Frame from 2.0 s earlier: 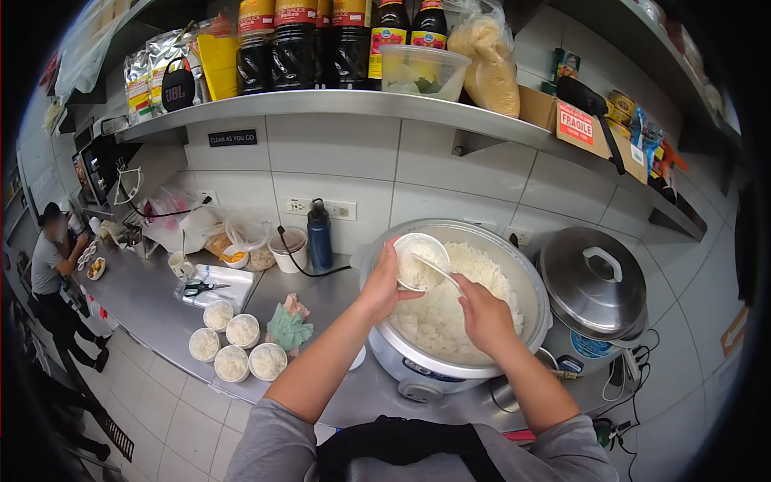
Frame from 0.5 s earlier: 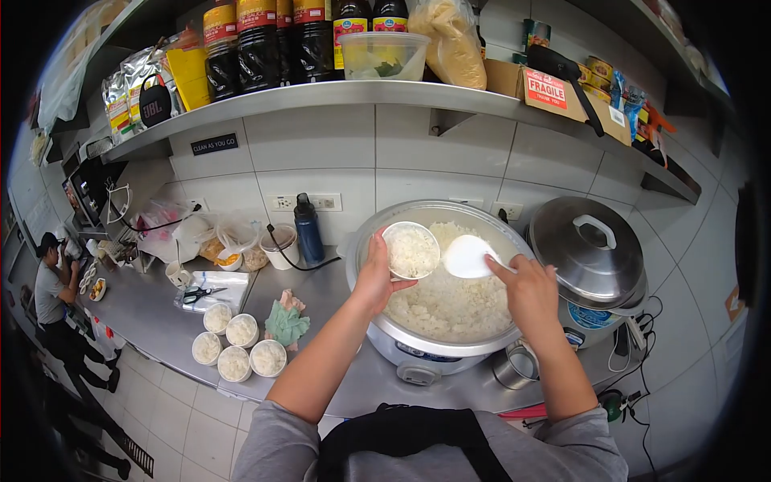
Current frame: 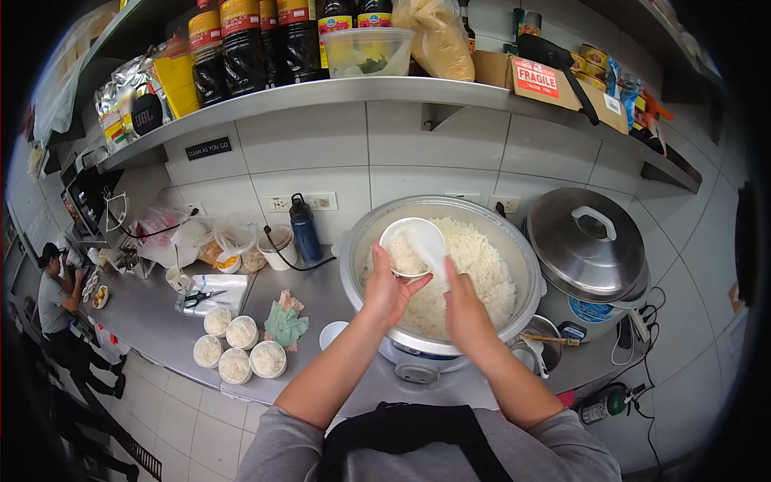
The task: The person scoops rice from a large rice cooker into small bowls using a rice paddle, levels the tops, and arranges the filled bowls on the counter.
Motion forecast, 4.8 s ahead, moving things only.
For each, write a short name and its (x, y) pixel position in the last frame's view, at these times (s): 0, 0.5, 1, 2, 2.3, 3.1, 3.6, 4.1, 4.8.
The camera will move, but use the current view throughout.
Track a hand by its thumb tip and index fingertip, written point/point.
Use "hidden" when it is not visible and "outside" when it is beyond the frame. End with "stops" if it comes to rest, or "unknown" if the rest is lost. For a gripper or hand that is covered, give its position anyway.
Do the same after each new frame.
white plastic rice paddle: (431, 252) (490, 250) (492, 276) (431, 229) (420, 274) (430, 211) (447, 310) (442, 246) (441, 312)
small white bowl: (412, 247) (361, 307) (306, 381) (299, 364) stops
small white bowl: (334, 336) (334, 336) (334, 336) (299, 284) (343, 230) (403, 250) (397, 241) stops
left hand: (374, 244)/(394, 236) (313, 304)/(334, 286) (282, 382)/(289, 377) (295, 299)/(297, 291) (328, 240)/(343, 238) (387, 226)/(393, 237) (384, 221)/(397, 225) (384, 222)/(398, 230) (381, 223)/(386, 226)
right hand: (450, 296)/(448, 261) (491, 292)/(496, 268) (492, 302)/(496, 273) (442, 234)/(449, 239) (425, 280)/(436, 283) (453, 221)/(461, 222) (458, 311)/(472, 317) (460, 249)/(467, 262) (450, 315)/(463, 321)

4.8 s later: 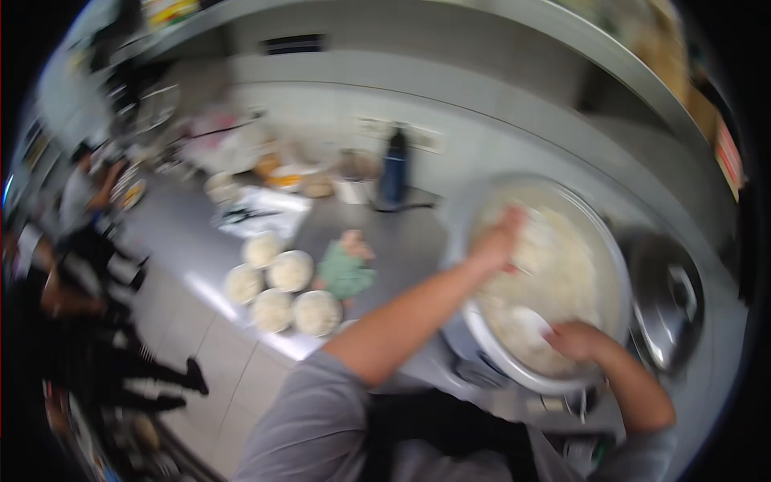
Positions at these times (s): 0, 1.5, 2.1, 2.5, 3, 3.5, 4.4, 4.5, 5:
white plastic rice paddle: (532, 324) (583, 227) (573, 217) (592, 230) (553, 262) (576, 269) (582, 253) (569, 260) (560, 274)
small white bowl: (530, 241) (534, 235) (538, 234) (539, 234) (536, 247) (534, 262) (535, 267) (535, 262) (517, 237)
left hand: (520, 207)/(513, 205) (514, 202)/(525, 203) (513, 200)/(525, 200) (511, 213)/(524, 211) (508, 225)/(522, 221) (516, 228)/(530, 238) (523, 234)/(527, 235) (521, 232)/(526, 233) (484, 230)/(497, 215)
right hand: (543, 334)/(548, 341) (600, 266)/(599, 238) (590, 260)/(584, 235) (593, 272)/(597, 246) (568, 308)/(571, 279) (607, 312)/(602, 275) (598, 294)/(601, 272) (593, 294)/(594, 272) (557, 313)/(568, 279)

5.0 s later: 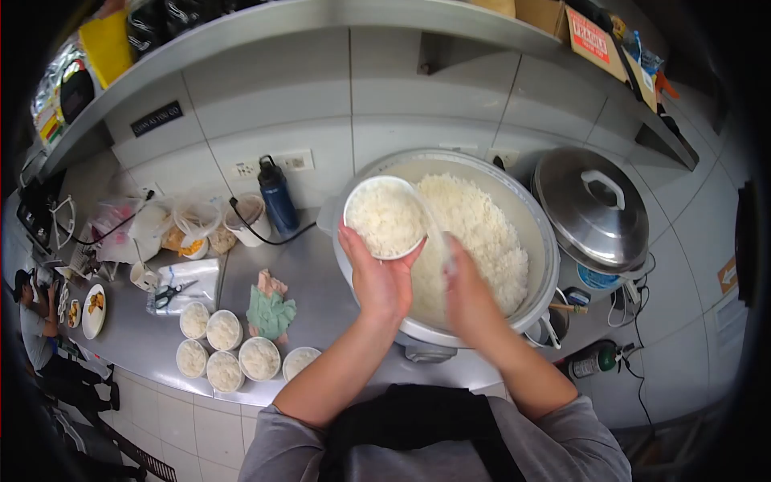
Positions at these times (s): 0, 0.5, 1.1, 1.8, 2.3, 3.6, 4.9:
white plastic rice paddle: (437, 235) (453, 255) (462, 284) (436, 193) (455, 221) (447, 210) (475, 240)
small white bowl: (385, 218) (391, 219) (396, 219) (404, 222) (414, 227) (376, 301) (399, 284)
left hand: (341, 229)/(358, 207) (346, 214)/(371, 203) (358, 214)/(368, 196) (365, 212)/(378, 201) (382, 211)/(397, 202) (324, 313)/(359, 288) (348, 293)/(357, 264)
right hand: (451, 272)/(448, 235) (478, 265)/(476, 258) (478, 289)/(493, 294) (485, 233)/(462, 196) (493, 257)/(478, 227) (480, 233)/(474, 220) (504, 245)/(504, 249)

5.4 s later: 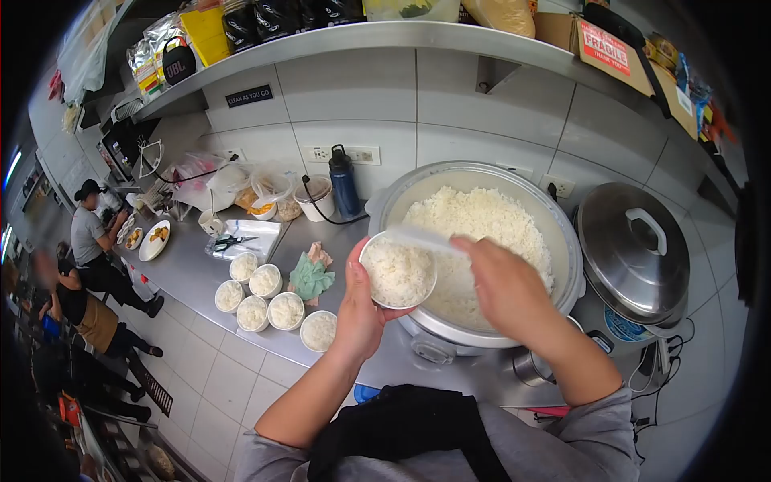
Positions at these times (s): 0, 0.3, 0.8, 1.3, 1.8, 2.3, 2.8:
white plastic rice paddle: (428, 240) (442, 208) (498, 239) (530, 263) (513, 257) (502, 262) (498, 262)
small white bowl: (398, 270) (393, 283) (310, 310) (205, 324) (199, 294) stops
left hand: (353, 260)/(374, 242) (342, 266)/(368, 245) (268, 294)/(296, 278) (194, 332)/(200, 325) (199, 306)/(203, 308) (147, 284)/(146, 275) (87, 279)/(86, 265)
right hand: (473, 284)/(454, 247) (493, 243)/(473, 209) (534, 269)/(523, 239) (538, 297)/(550, 277) (522, 293)/(533, 271) (513, 293)/(520, 270) (513, 294)/(515, 269)

